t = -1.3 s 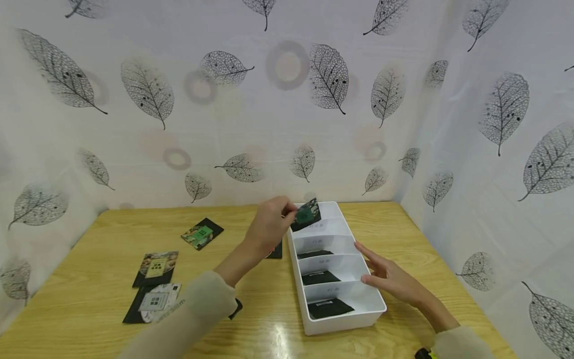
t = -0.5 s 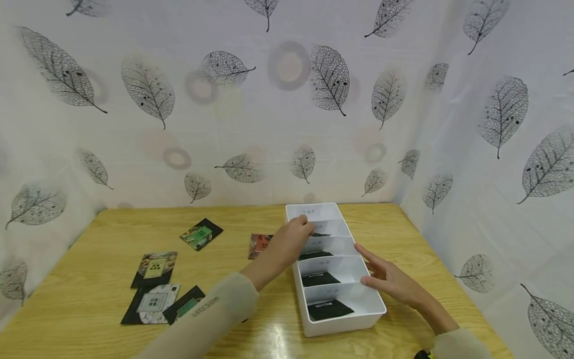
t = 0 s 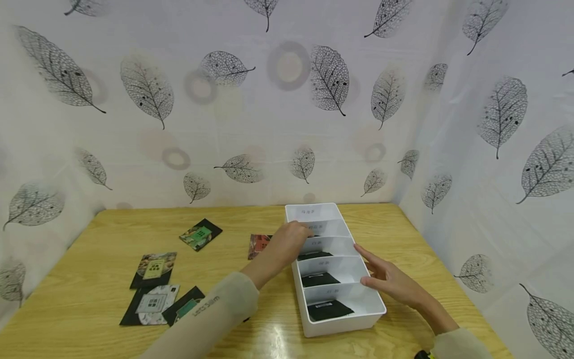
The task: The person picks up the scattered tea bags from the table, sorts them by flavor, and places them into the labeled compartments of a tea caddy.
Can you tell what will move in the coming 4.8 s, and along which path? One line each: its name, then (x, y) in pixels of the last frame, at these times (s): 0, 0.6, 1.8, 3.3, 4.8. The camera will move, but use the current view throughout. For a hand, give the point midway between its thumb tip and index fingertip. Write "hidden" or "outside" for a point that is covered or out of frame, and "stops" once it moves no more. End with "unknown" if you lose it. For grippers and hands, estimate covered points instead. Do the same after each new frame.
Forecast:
black tea bag with red label: (263, 245) (263, 245) (267, 245) (264, 242) (262, 234)
left hand: (309, 238) (290, 224) (262, 245) (258, 237) (253, 222)

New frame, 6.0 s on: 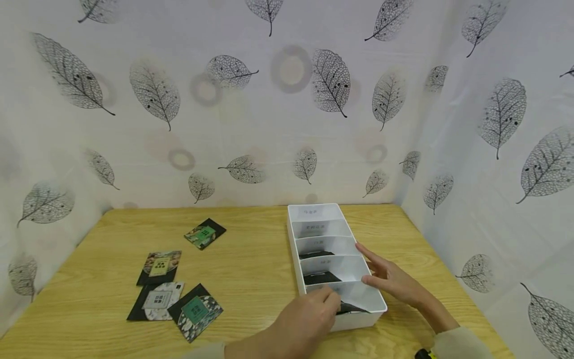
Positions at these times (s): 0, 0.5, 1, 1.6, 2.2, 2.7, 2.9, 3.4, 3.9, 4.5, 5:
black tea bag with red label: (347, 307) (344, 307) (337, 306) stops
black tea bag with teal label: (196, 311) (196, 311) (196, 311) (196, 311) (196, 311) (196, 311) (197, 313) (204, 303) (213, 288) (217, 279) (220, 278)
left hand: (333, 311) (333, 317) (321, 312) (296, 289) (240, 280) (201, 297) (203, 310) (213, 303) (222, 286) (223, 273) (215, 275)

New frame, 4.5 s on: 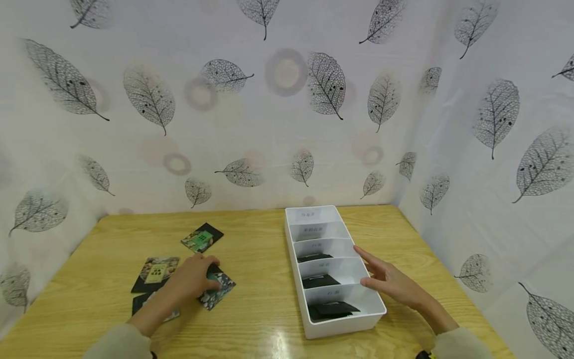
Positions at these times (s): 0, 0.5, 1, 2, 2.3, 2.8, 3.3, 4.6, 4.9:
black tea bag with teal label: (213, 285) (217, 284) (220, 285) (220, 284) (220, 283) (223, 272) (238, 251) (314, 221) (315, 235)
left hand: (221, 277) (212, 280) (210, 280) (224, 278) (221, 279) (222, 260) (230, 239) (304, 223) (308, 235)

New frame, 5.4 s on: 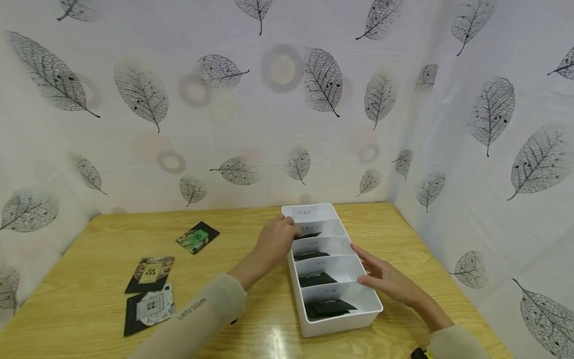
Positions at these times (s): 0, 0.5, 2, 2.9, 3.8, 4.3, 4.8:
black tea bag with bright green label: (197, 236) (197, 236) (199, 237) (208, 238) (213, 236) (221, 236) (227, 232)
left hand: (296, 234) (296, 232) (187, 239) (203, 240) (202, 240) (208, 232) (215, 222)

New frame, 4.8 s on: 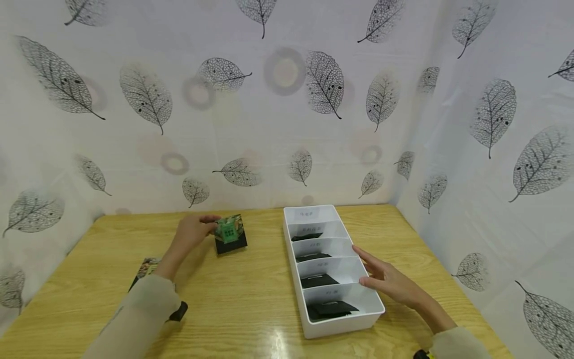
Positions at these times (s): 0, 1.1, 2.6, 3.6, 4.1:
black tea bag with bright green label: (230, 233) (291, 200) hidden hidden hidden
left hand: (218, 223) (277, 194) (291, 221) (218, 225) (165, 240)

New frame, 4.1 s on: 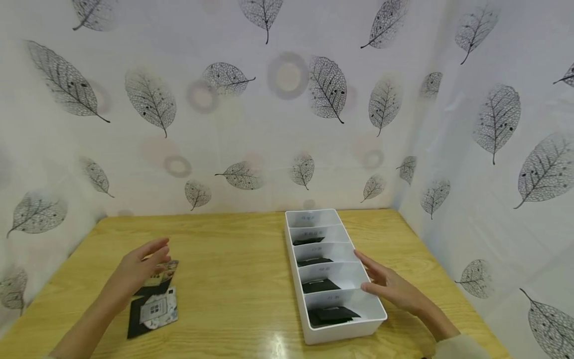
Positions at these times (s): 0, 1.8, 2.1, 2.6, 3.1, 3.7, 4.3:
black tea bag with yellow label: (159, 277) hidden (186, 257) (194, 262) (208, 256) (247, 237) (278, 225)

